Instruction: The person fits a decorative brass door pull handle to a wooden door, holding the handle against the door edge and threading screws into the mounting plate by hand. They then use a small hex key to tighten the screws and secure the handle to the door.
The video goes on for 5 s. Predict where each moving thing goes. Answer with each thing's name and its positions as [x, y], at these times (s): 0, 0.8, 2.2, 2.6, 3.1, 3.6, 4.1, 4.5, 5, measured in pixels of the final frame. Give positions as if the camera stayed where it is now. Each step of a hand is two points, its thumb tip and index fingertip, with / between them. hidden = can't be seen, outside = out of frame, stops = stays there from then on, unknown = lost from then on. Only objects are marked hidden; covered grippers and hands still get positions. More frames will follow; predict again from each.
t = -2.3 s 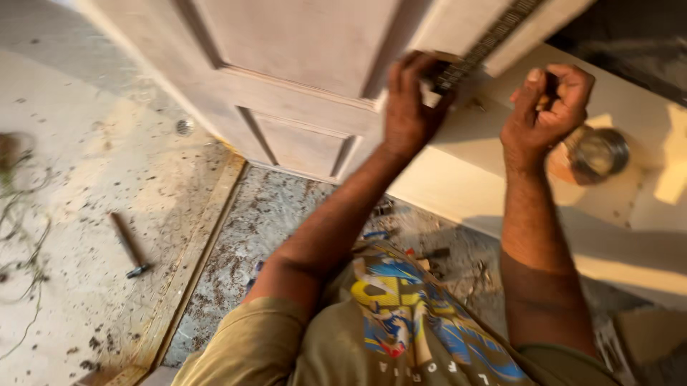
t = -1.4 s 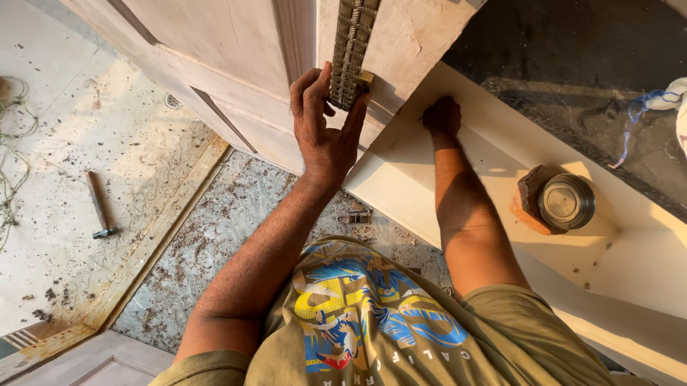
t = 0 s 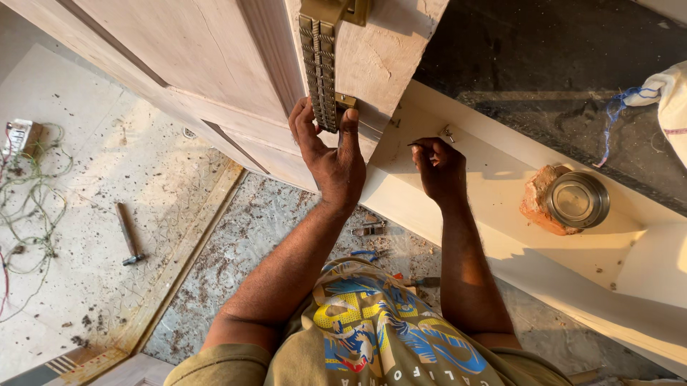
small L-shaped metal hex key: [414, 144] hidden [417, 128] [419, 126] [416, 122] [417, 120] [435, 118] [434, 126] [449, 134]
left hand: [353, 113]/[322, 97] [393, 120]/[353, 95] [438, 167]/[415, 138] [435, 168]/[417, 135] [434, 165]/[415, 129] [436, 161]/[414, 126] [439, 160]/[417, 123] stops
right hand: [415, 146]/[412, 142] [391, 103]/[394, 98] [428, 128]/[419, 120] [422, 129]/[425, 119] [411, 129]/[425, 117] [411, 129]/[422, 114] [449, 132]/[468, 114] [435, 167]/[482, 123] [471, 159]/[471, 139]

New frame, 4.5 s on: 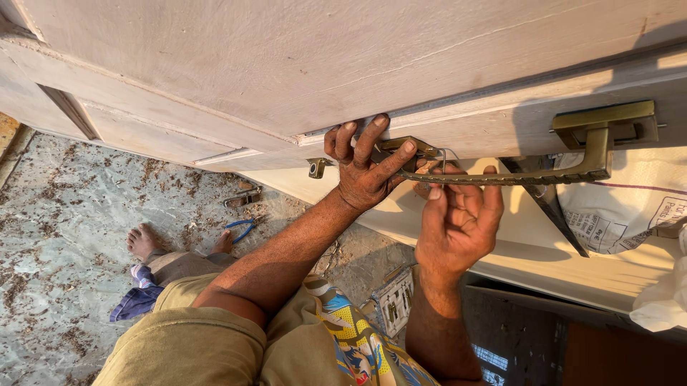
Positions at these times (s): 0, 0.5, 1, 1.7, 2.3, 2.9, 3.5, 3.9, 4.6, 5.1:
small L-shaped metal hex key: [443, 158] [443, 161] [447, 159] [472, 153] [447, 154] [443, 153] [441, 152] [442, 158] [459, 150] [454, 155]
right hand: [441, 191]/[494, 170] [467, 187]/[462, 168] [456, 178]/[448, 172] [470, 173]/[476, 163] [457, 160]/[458, 153] [454, 161]/[452, 154] [450, 179]/[448, 155] [448, 203]/[494, 160] [460, 170]/[454, 168] [466, 164]/[469, 156]

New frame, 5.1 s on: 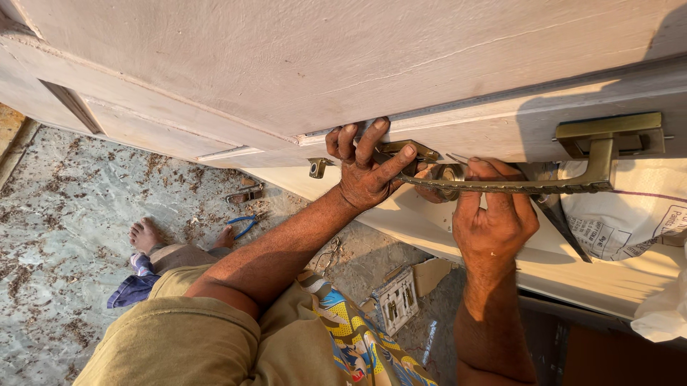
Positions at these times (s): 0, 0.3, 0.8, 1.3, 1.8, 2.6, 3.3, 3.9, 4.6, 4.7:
small L-shaped metal hex key: [456, 159] [448, 157] [447, 157] [443, 157] [434, 165] [459, 193] [413, 145] [398, 133] [395, 133] [392, 133]
left hand: [421, 176]/[416, 149] [420, 173]/[415, 149] [420, 174]/[415, 149] [411, 172]/[407, 146] [407, 168]/[407, 142] [397, 163]/[406, 137] [344, 129]/[344, 123] [318, 119]/[315, 115] stops
right hand: [469, 168]/[472, 160] [460, 166]/[462, 159] [460, 169]/[460, 159] [452, 174]/[451, 162] [435, 197]/[440, 169] [463, 199]/[467, 193] [415, 156]/[426, 152] [396, 146]/[414, 135] [388, 156]/[410, 140] [383, 160]/[402, 144]

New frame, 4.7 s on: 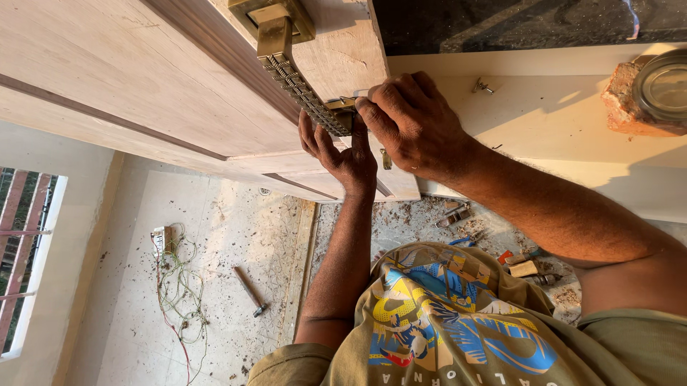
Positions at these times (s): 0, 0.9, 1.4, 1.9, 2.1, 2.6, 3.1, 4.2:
right hand: [373, 122]/[363, 101] [345, 109]/[345, 119] [386, 105]/[379, 97] [375, 105]/[368, 85] [379, 105]/[370, 88] [381, 107]/[371, 90] [376, 115]/[369, 92] [358, 127]/[353, 112]

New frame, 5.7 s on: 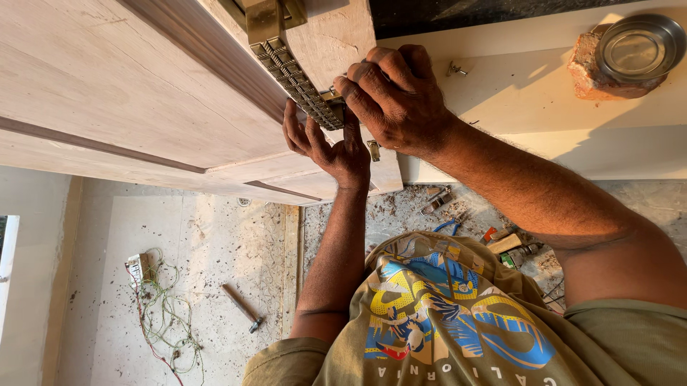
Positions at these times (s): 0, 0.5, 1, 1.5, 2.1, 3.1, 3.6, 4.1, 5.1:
small L-shaped metal hex key: [334, 88] [348, 84] [404, 142] [434, 171] [444, 78] stops
left hand: [352, 108]/[312, 110] [350, 109]/[313, 110] [350, 109]/[315, 109] [357, 110]/[314, 106] [301, 168]/[286, 162] [328, 183]/[328, 172] [362, 144]/[355, 125] [377, 115]/[360, 104] [378, 105]/[360, 110]
right hand: [350, 99]/[347, 76] [353, 106]/[346, 89] [356, 115]/[341, 94] [446, 173]/[438, 165] [428, 84]/[434, 64] [384, 117]/[415, 100] [387, 121]/[408, 106] [387, 135]/[396, 98] [398, 133]/[431, 89]

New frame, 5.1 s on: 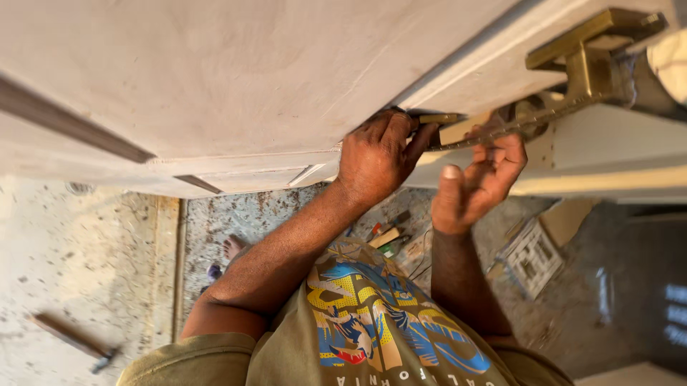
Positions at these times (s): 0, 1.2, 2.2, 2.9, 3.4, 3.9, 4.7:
left hand: [432, 130]/[410, 130] [436, 138]/[431, 128] [382, 126]/[406, 104] [354, 120]/[357, 107] [370, 119]/[350, 117] [402, 76]/[381, 63] [396, 91]/[396, 61]
right hand: [453, 163]/[503, 134] [476, 125]/[556, 111] [369, 125]/[412, 114] [354, 133]/[414, 119] [399, 138]/[420, 128] [438, 98]/[432, 83] [436, 106]/[442, 100]

